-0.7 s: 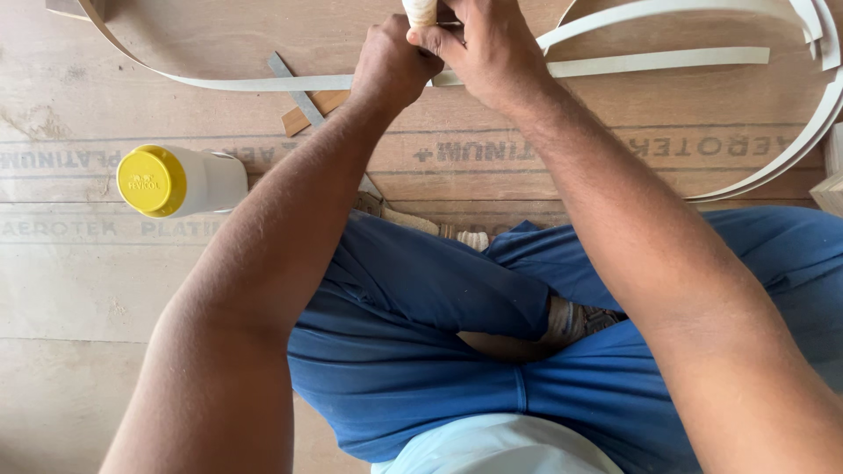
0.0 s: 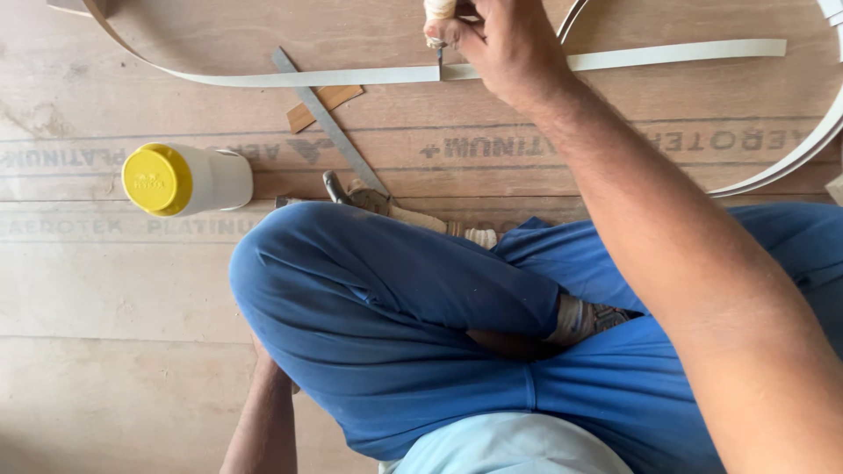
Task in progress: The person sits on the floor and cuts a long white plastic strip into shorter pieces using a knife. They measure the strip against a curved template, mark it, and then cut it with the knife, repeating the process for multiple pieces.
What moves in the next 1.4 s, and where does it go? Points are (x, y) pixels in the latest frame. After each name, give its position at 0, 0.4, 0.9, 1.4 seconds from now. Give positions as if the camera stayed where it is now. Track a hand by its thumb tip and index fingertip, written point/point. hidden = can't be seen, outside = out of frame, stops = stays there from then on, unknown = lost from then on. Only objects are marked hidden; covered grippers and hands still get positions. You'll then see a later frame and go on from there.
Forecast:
wooden-handled hammer: hidden (209, 186) (340, 61) (351, 54)
left hand: (290, 294)/(277, 273) (215, 226)/(201, 193) (335, 116)/(310, 26) (312, 105)/(295, 13)

